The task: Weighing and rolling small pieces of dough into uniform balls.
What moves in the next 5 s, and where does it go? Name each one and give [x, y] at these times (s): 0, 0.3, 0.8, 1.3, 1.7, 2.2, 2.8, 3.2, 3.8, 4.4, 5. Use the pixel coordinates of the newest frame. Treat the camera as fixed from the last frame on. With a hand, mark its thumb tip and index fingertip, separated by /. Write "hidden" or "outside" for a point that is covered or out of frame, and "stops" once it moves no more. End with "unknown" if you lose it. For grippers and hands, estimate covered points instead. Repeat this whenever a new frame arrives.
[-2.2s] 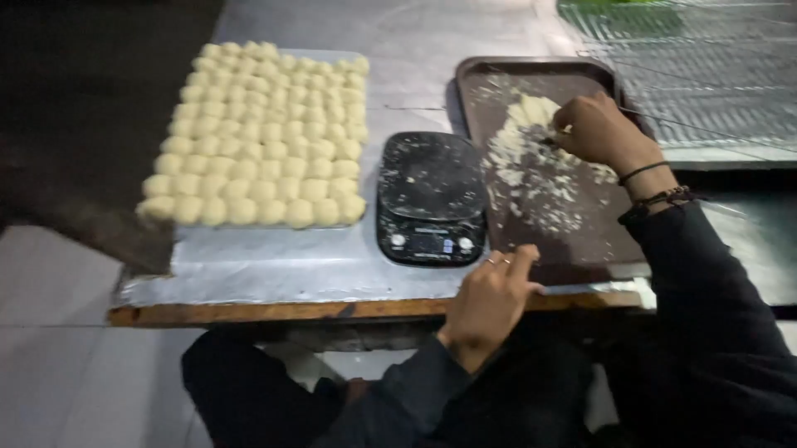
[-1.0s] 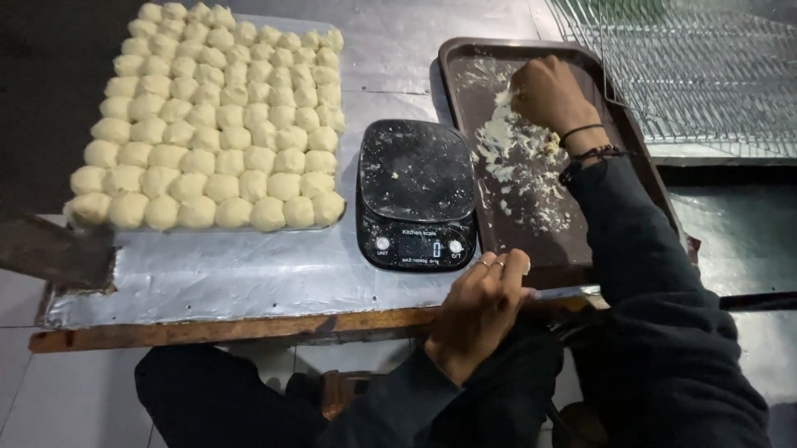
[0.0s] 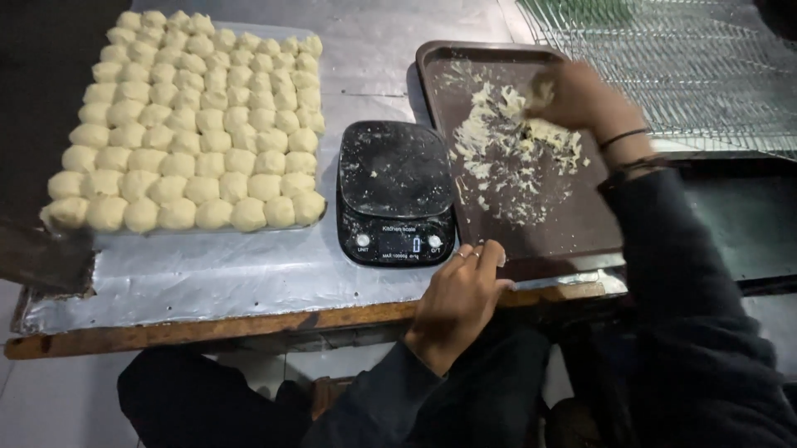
small sticky lump of dough: [539, 100] [530, 115] [540, 124] [531, 128] [537, 117] [537, 99] [523, 105] [545, 113] [466, 163] [404, 147] [413, 157]
left hand: [512, 290]/[500, 268] [514, 281]/[497, 265] [508, 291]/[498, 268] [509, 292]/[497, 269] [504, 289]/[492, 275] [509, 280]/[499, 268] [504, 274]/[498, 264] [505, 281]/[500, 272] [446, 227]/[401, 193] [396, 151]/[388, 147] [426, 154]/[401, 117]
right hand: [522, 115]/[530, 102] [531, 120]/[528, 114] [533, 143]/[533, 126] [516, 158]/[529, 128] [534, 123]/[529, 120] [524, 113]/[537, 102] [539, 112]/[541, 117] [551, 122]/[547, 118] [512, 157]/[468, 147] [450, 143]/[429, 97] [431, 173]/[417, 172]

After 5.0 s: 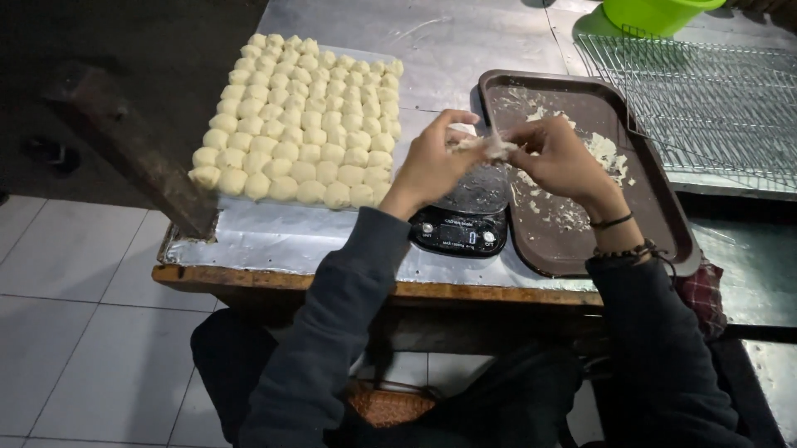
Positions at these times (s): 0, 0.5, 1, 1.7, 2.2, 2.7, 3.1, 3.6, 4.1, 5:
small sticky lump of dough: [489, 147] [488, 148] [475, 153] [476, 170] [468, 180] [468, 180] [468, 180] [468, 180] [468, 177] [487, 153]
left hand: [499, 146]/[478, 120] [481, 153]/[483, 141] [481, 159]/[472, 134] [470, 151]/[480, 149] [529, 127]/[482, 125] [495, 104]/[474, 109] [477, 174]/[460, 155] [472, 174]/[460, 159] [462, 181]/[466, 156] [490, 174]/[480, 141]
right hand: [500, 164]/[488, 161] [512, 156]/[512, 156] [567, 160]/[553, 143] [591, 178]/[593, 172] [617, 176]/[612, 155] [586, 174]/[584, 160] [562, 198]/[564, 166] [605, 200]/[569, 154] [566, 150]/[551, 143] [479, 171]/[492, 144]

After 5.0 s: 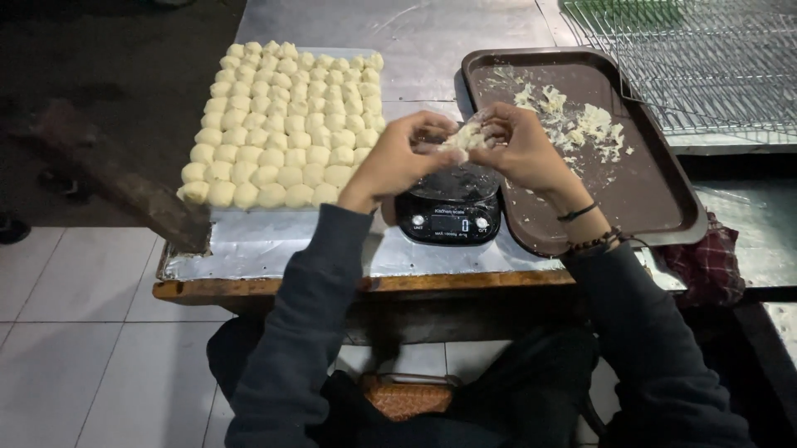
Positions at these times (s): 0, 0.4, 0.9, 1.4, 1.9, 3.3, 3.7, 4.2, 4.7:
small sticky lump of dough: [462, 141] [459, 138] [456, 141] [474, 130] [452, 146] [447, 144] stops
left hand: [466, 162]/[456, 129] [458, 140]/[451, 123] [464, 152]/[460, 129] [456, 146]/[453, 147] [457, 158]/[438, 154] [449, 150]/[438, 110] [423, 83]/[408, 84] [412, 73]/[399, 84] [415, 79]/[405, 89]
right hand: [459, 159]/[470, 130] [482, 166]/[456, 141] [466, 145]/[464, 144] [503, 132]/[495, 123] [514, 112]/[496, 104] [459, 126]/[446, 113] [555, 90]/[528, 75] [557, 156]/[559, 141] [573, 138]/[581, 107]

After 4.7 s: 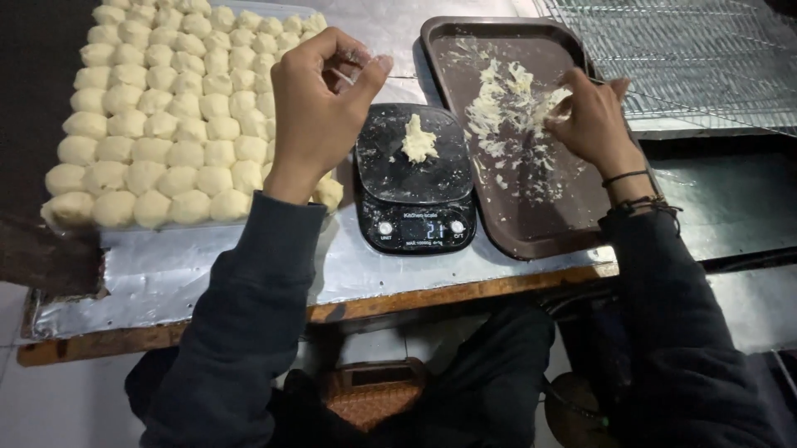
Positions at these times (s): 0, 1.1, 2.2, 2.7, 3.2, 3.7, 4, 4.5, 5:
small sticky lump of dough: [418, 142] [418, 142] [434, 131] [397, 228] [405, 274] [415, 329] [411, 316] [399, 338] [384, 367]
left hand: [386, 60]/[372, 72] [513, 222]/[447, 254] [475, 296]/[433, 262] [390, 181]/[391, 155] [387, 238]/[414, 210] [319, 242]/[377, 169] [319, 250]/[401, 192] [307, 279]/[408, 201] [266, 261]/[362, 206]
right hand: [549, 125]/[560, 90] [546, 94]/[553, 92] [425, 138]/[432, 126] [398, 256]/[403, 176] [386, 252]/[376, 115] [427, 351]/[430, 179] [385, 384]/[390, 241] outside/[416, 309] outside/[432, 273]

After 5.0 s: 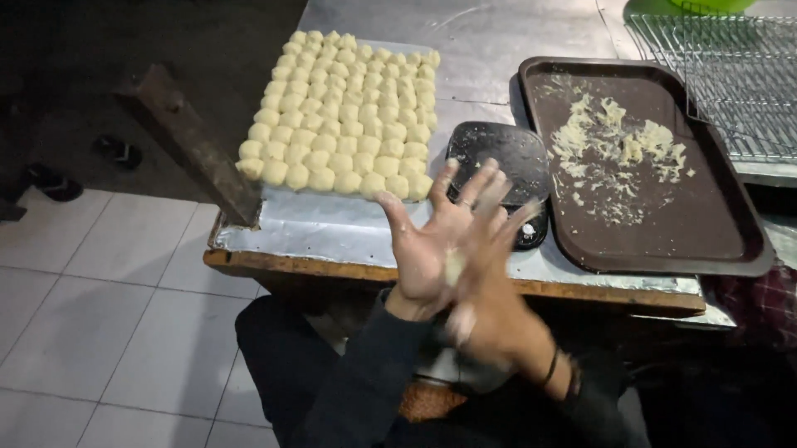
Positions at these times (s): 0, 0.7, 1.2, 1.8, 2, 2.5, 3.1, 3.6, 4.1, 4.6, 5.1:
small sticky lump of dough: [453, 266] [509, 163] [520, 156] [529, 149] [537, 153] [533, 184] [533, 184] [530, 184] [528, 175] [536, 169] [519, 141]
left hand: [380, 196]/[453, 167] [444, 110]/[493, 106] [544, 185]/[530, 137] [529, 155]/[541, 122] [547, 150]/[539, 128] [548, 118]/[534, 106] [537, 152]/[544, 138] [532, 177]/[542, 157] [523, 170]/[538, 143] [524, 160]/[537, 132] [498, 113]/[494, 80]
right hand: [474, 300]/[498, 176] [566, 109]/[599, 55] [667, 120]/[657, 97] [710, 177]/[678, 161] [708, 185]/[683, 162] [706, 186]/[696, 171] [651, 187]/[662, 188] [591, 193]/[602, 179] [529, 184]/[546, 158] [527, 180]/[548, 153] [525, 149]/[535, 125]

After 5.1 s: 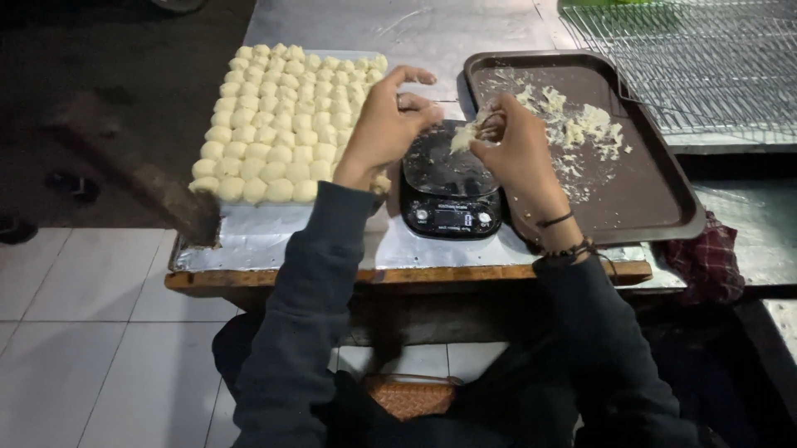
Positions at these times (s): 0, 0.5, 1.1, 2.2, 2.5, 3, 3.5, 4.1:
small sticky lump of dough: [466, 138] [440, 142] [438, 140] [482, 161] [495, 166] [495, 166] [485, 162] [472, 163]
left hand: [441, 114]/[433, 84] [406, 115]/[407, 99] [401, 113]/[400, 99] [542, 116]/[548, 89] [552, 103]/[543, 83] [448, 155]/[475, 132] [465, 145]/[480, 119] [466, 111]/[479, 73]
right hand: [473, 146]/[478, 122] [451, 128]/[455, 109] [458, 111]/[452, 83] [541, 123]/[554, 121] [582, 127]/[582, 126] [562, 148]/[583, 152] [486, 159]/[501, 150] [489, 120]/[505, 105]

